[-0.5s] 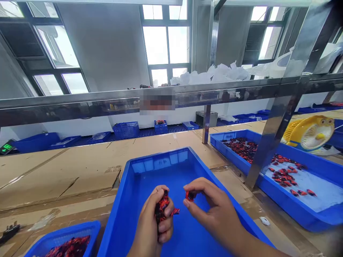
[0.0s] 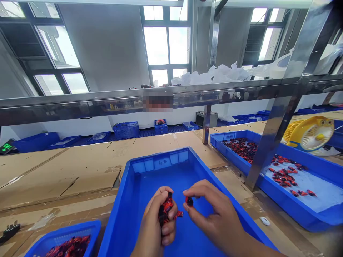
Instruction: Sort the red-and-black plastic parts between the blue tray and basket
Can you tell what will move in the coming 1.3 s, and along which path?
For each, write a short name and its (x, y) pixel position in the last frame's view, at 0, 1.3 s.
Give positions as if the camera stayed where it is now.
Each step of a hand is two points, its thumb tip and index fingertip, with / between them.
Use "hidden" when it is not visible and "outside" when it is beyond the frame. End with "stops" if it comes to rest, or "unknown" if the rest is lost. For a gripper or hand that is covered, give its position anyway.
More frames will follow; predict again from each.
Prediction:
handful of red-and-black plastic parts: (167, 209) (174, 212)
left hand: (165, 188)/(171, 192) (176, 192)/(178, 197)
right hand: (191, 205)/(185, 198) (185, 199)/(185, 184)

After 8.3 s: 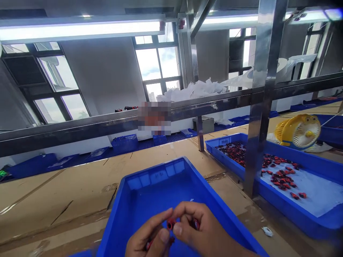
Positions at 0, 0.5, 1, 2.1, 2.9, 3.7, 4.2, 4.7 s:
handful of red-and-black plastic parts: (170, 230) (173, 235) (177, 242) (148, 236) (159, 235) (154, 240) (157, 240) (193, 224)
right hand: (172, 230)/(171, 228) (174, 244)/(177, 228) (175, 241)/(171, 223) (180, 207)/(181, 225) (174, 216)/(180, 227) (171, 237)/(164, 221) (177, 207)/(172, 215) (183, 202)/(178, 220)

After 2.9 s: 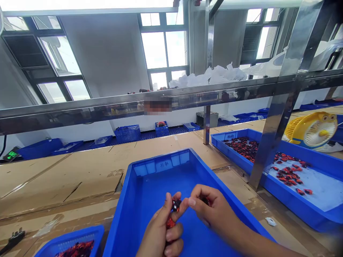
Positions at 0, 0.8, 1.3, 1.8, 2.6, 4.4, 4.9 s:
handful of red-and-black plastic parts: (173, 214) (168, 218) (170, 219) (206, 207) (185, 224) (248, 202) (226, 206)
red-and-black plastic part: hidden hidden hidden hidden hidden (234, 203) (280, 189)
left hand: (168, 190)/(180, 194) (170, 192)/(178, 208) (171, 192)/(184, 207) (164, 191)/(186, 199) (150, 205)/(175, 185) unknown
right hand: (188, 199)/(193, 209) (185, 217)/(178, 202) (189, 191)/(184, 198) (196, 187)/(191, 202) (182, 225)/(172, 219) (239, 209)/(232, 202) (283, 160)/(281, 163)

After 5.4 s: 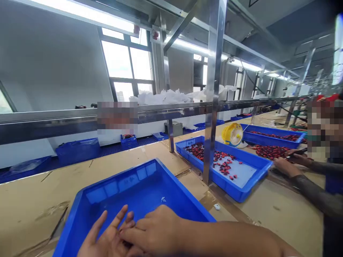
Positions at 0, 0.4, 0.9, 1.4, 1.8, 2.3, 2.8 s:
handful of red-and-black plastic parts: (165, 216) (146, 227) (163, 228) (165, 214) (167, 221) (157, 221) (160, 203)
left hand: (117, 214)/(126, 206) (132, 231)/(139, 201) (132, 212)/(136, 204) (137, 211)/(139, 206) (131, 213)/(148, 208) (125, 223)/(150, 203) (170, 232)/(173, 231)
right hand: outside/(129, 237) (138, 241)/(134, 222) (149, 229)/(145, 228) (151, 214)/(145, 207) (149, 229)/(150, 223) (147, 230)/(139, 223) (148, 211)/(147, 201)

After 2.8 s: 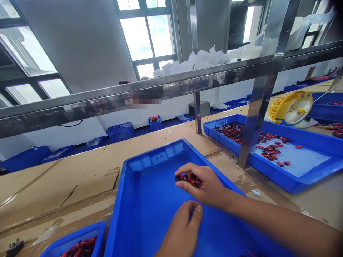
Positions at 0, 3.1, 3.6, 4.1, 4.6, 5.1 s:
handful of red-and-black plastic parts: hidden hidden (160, 230) (172, 212) (160, 185) (145, 210)

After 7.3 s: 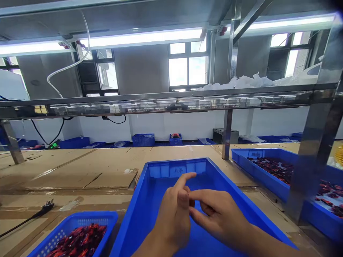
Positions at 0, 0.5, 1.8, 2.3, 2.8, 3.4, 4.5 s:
handful of red-and-black plastic parts: (191, 203) (180, 197) (183, 216) (174, 208) (179, 207) (181, 215) (195, 182)
left hand: (182, 190)/(197, 178) (173, 173)/(192, 183) (163, 172)/(191, 174) (161, 170)/(183, 178) (164, 169)/(187, 178) (170, 171)/(187, 178) (188, 176)/(193, 182)
right hand: (188, 210)/(183, 201) (197, 175)/(198, 191) (187, 218)/(182, 210) (198, 187)/(193, 195) (185, 226)/(176, 210) (185, 223)/(179, 222) (198, 175)/(195, 181)

